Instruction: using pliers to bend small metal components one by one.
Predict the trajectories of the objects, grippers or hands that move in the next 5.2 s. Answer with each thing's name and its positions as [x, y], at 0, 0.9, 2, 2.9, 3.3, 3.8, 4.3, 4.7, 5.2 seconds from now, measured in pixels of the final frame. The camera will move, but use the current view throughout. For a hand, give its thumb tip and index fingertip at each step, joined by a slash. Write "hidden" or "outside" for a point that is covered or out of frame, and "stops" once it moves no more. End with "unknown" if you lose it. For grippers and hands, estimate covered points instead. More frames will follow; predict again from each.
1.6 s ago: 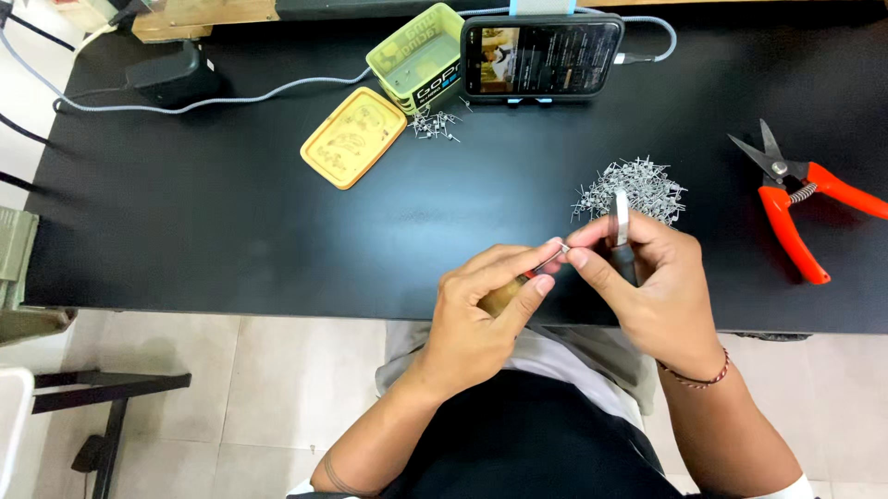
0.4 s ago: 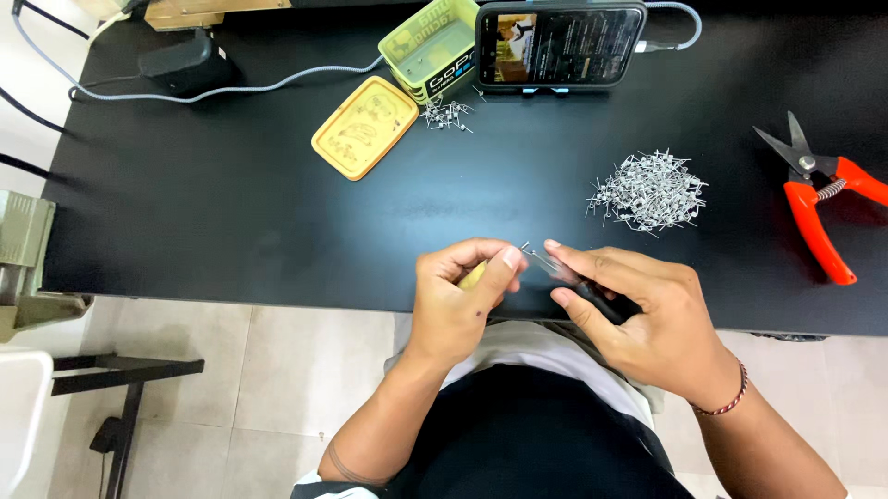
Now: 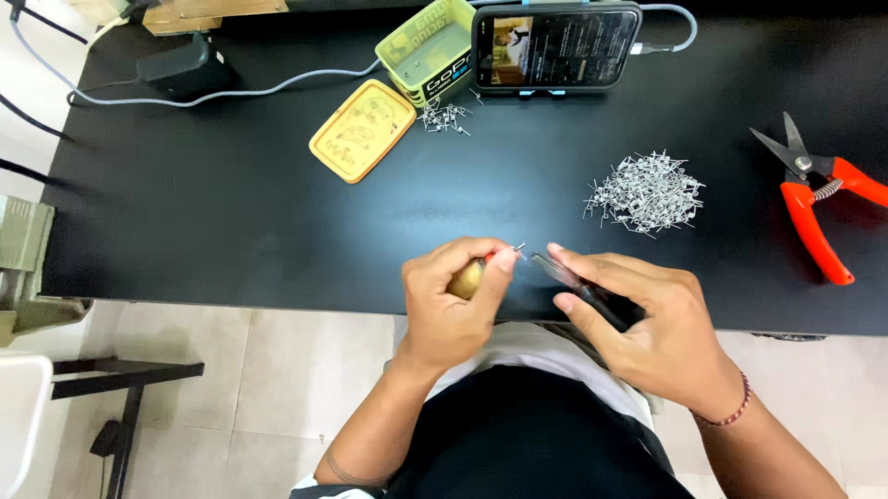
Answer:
black-handled flat-nose pliers: [588, 291] [584, 281] [587, 279] [594, 281] [594, 283] [596, 284] [597, 283] [615, 285] [609, 284]
wooden-handled awl with red collar: [470, 276] [483, 276] [490, 268] [487, 266] [488, 284] [487, 284] [489, 276] stops
small metal pin: [520, 251] [526, 243] [529, 232] [534, 237] [535, 246] [539, 248] stops
left hand: [507, 250]/[509, 258] [525, 268]/[526, 242] [518, 242]/[523, 223] [524, 254]/[527, 239] [516, 258]/[530, 246] [522, 260]/[535, 246] [529, 253]/[539, 242] [529, 253]/[538, 247] [533, 261]/[537, 249]
right hand: [559, 299]/[553, 253] [558, 290]/[551, 249] [566, 290]/[556, 252] [571, 289]/[561, 254] [571, 292]/[558, 257] [573, 296]/[560, 261] [575, 294]/[563, 259] [591, 292]/[580, 254] [579, 289]/[579, 251]

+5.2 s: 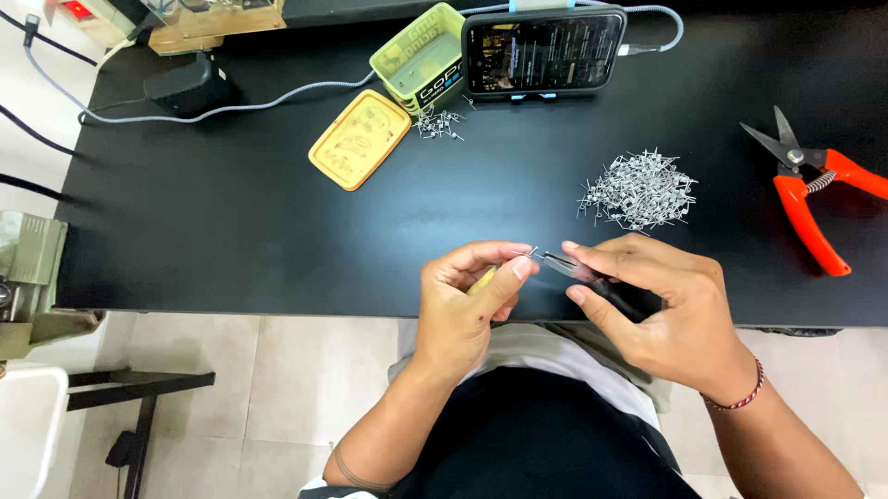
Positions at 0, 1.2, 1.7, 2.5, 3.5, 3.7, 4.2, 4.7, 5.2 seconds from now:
black-handled flat-nose pliers: [598, 283] [618, 378] [629, 366] [617, 220] [630, 274] [590, 269] [571, 281] [569, 286] [585, 278]
wooden-handled awl with red collar: [484, 279] [492, 364] [491, 350] [473, 264] [506, 293] [476, 278] [463, 280] stops
small metal pin: [534, 252] [525, 387] [524, 370] hidden hidden hidden hidden hidden hidden
small metal pin: hidden hidden hidden hidden [560, 271] [528, 248] [513, 248] [515, 250] [506, 245]
left hand: [524, 262]/[527, 251] [528, 383]/[537, 375] [523, 366]/[535, 343] [512, 255]/[506, 213] [560, 284]/[561, 257] [516, 256]/[524, 244] [498, 256]/[509, 247] [504, 253]/[500, 275] [492, 246]/[485, 230]
right hand: [569, 289]/[567, 251] [589, 382]/[580, 346] [600, 364]/[598, 330] [598, 219]/[606, 214] [563, 284]/[572, 272] [570, 299]/[575, 253] [546, 288]/[539, 248] [549, 294]/[539, 251] [562, 285]/[554, 243]

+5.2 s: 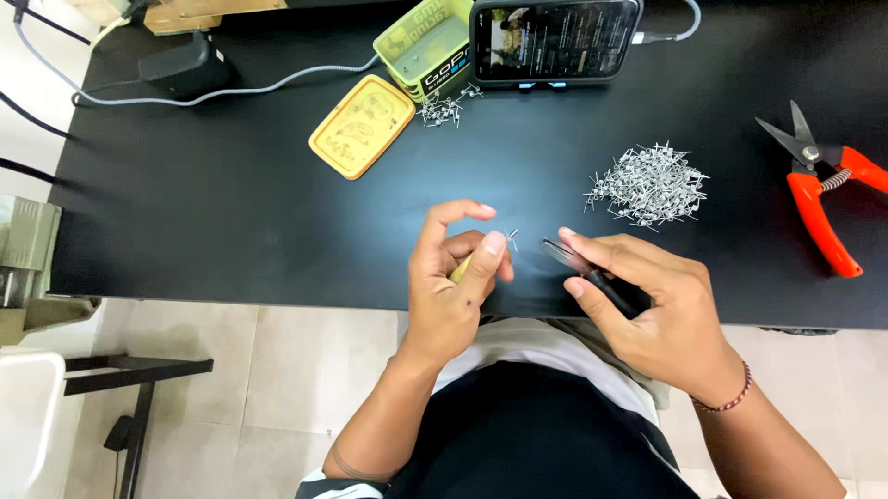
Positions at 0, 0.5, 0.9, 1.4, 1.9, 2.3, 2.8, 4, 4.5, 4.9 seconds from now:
black-handled flat-nose pliers: [592, 273] [581, 269] [579, 266] [586, 267] [595, 269] [597, 273] [596, 277] [626, 268] [617, 220] [598, 211]
wooden-handled awl with red collar: [463, 268] [475, 268] [483, 262] [494, 257] [503, 265] [492, 266] [498, 293] [475, 276] [455, 239] [468, 252]
small metal pin: [512, 238] [521, 235] [526, 226] [532, 225] [542, 232] [540, 236] [539, 246] [535, 259] hidden hidden
left hand: [497, 239]/[491, 222] [517, 258]/[519, 231] [513, 238]/[518, 216] [514, 232]/[521, 215] [532, 245]/[529, 234] [538, 256]/[529, 230] [516, 251]/[530, 250] [524, 261]/[521, 263] [483, 224]/[465, 176] [497, 239]/[494, 214]
right hand: [568, 280]/[562, 237] [556, 274]/[553, 237] [559, 275]/[553, 237] [565, 278]/[560, 239] [576, 276]/[571, 240] [576, 277]/[570, 243] [573, 282]/[568, 249] [604, 272]/[600, 241] [605, 214]/[600, 213] [585, 207]/[589, 201]

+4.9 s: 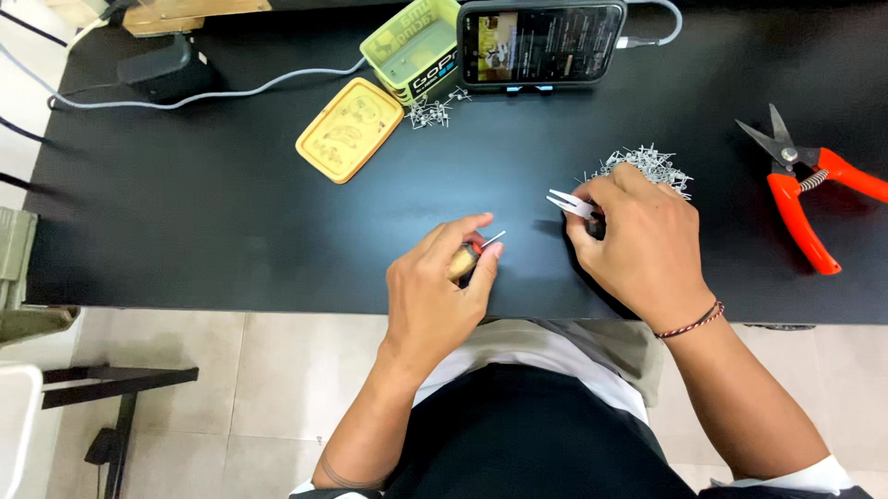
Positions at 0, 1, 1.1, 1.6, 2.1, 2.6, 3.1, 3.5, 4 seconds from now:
black-handled flat-nose pliers: [591, 215] [585, 272] [582, 271] [576, 281] [577, 279] [577, 276] stops
wooden-handled awl with red collar: [463, 258] [472, 280] [464, 276] [465, 280] [465, 275] [455, 274] [468, 275] [474, 264] [479, 259]
small metal pin: hidden [525, 249] [509, 241] [520, 248] [519, 250] [505, 237] [514, 238] [515, 228] [518, 229]
left hand: [492, 244]/[489, 219] [512, 255]/[517, 245] [501, 252]/[509, 243] [503, 254]/[521, 250] [509, 257]/[508, 267] [489, 242]/[509, 228] [507, 259]/[513, 237] [504, 240]/[507, 224] [506, 242]/[509, 222]
right hand: [578, 211]/[582, 205] [566, 291]/[564, 257] [568, 283]/[548, 232] [553, 288]/[545, 245] [559, 294]/[546, 246] [554, 282]/[549, 242] [545, 281]/[541, 241] [555, 283]/[545, 242] [558, 285]/[548, 243]

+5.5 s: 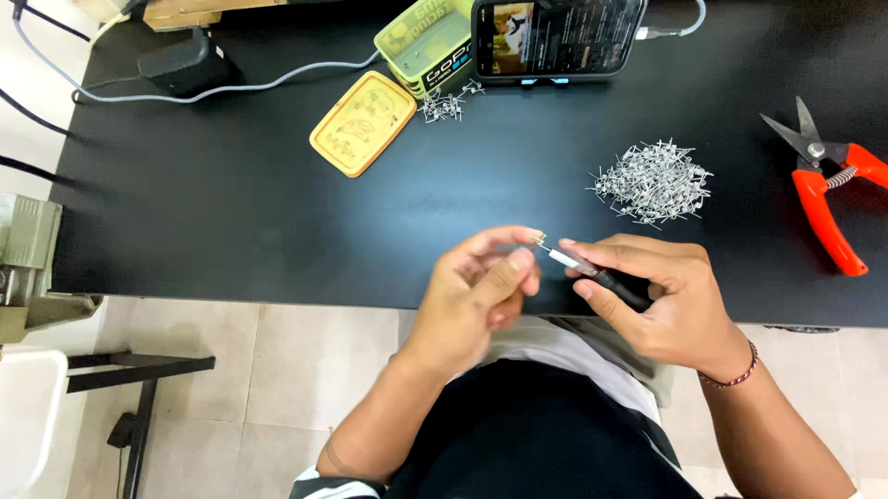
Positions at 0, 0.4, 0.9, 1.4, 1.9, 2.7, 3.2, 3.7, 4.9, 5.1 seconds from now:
black-handled flat-nose pliers: [597, 274] [599, 275] [598, 276] [622, 277] [673, 237] [603, 202] [604, 213] [638, 258] [577, 280] [587, 280]
wooden-handled awl with red collar: [490, 279] [497, 289] [490, 270] [482, 266] [445, 227] [454, 240] [486, 269] [512, 281] [474, 272] [470, 269]
small metal pin: hidden hidden hidden hidden hidden hidden hidden [566, 244] [523, 238] [524, 241]
left hand: [527, 257]/[537, 243] [524, 258]/[539, 248] [530, 242]/[538, 241] [526, 241]/[533, 238] [471, 208]/[439, 144] [486, 228]/[477, 198] [525, 265]/[523, 221] [561, 268]/[560, 231] [514, 239]/[506, 251] [509, 246]/[517, 254]
right hand: [577, 285]/[566, 248] [578, 285]/[564, 250] [580, 286]/[572, 249] [601, 283]/[589, 247] [668, 235]/[654, 241] [587, 206]/[599, 191] [587, 214]/[595, 204] [572, 249]/[579, 242] [554, 291]/[546, 244] [563, 291]/[554, 241]

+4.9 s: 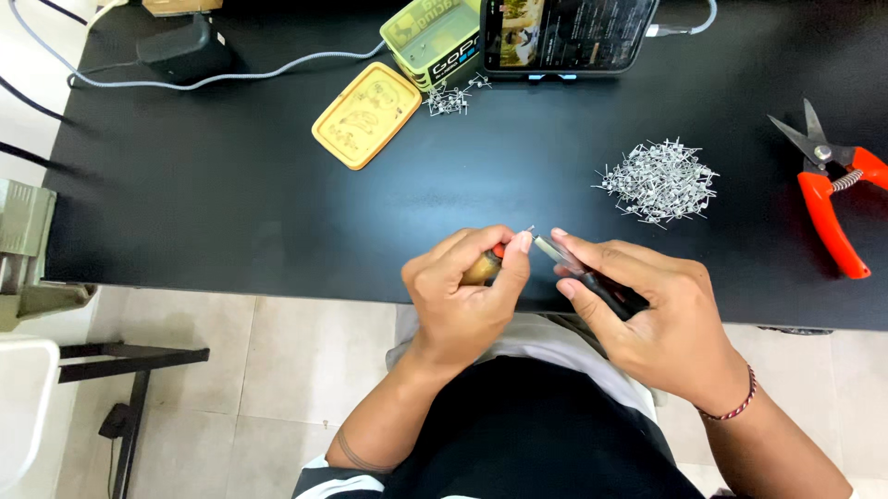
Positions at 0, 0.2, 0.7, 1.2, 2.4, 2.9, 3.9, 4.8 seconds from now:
black-handled flat-nose pliers: [586, 276] [595, 276] [591, 270] [590, 270] [595, 273] [600, 271] stops
wooden-handled awl with red collar: [481, 266] [477, 263] [476, 263] [481, 266] [488, 282] [494, 260] [503, 266] [494, 268]
small metal pin: [531, 233] [533, 235] [522, 224] [529, 230] [536, 235] [542, 229] [542, 232] [548, 241]
left hand: [523, 234]/[515, 245] [518, 241]/[525, 248] [516, 249]/[526, 221] [525, 254]/[532, 230] [516, 245]/[531, 235] [531, 247]/[531, 225] [538, 243]/[530, 232] [536, 244]/[543, 237]
right hand: [561, 286]/[555, 239] [571, 287]/[563, 237] [565, 277]/[561, 233] [564, 276]/[560, 232] [578, 281]/[568, 249] stops

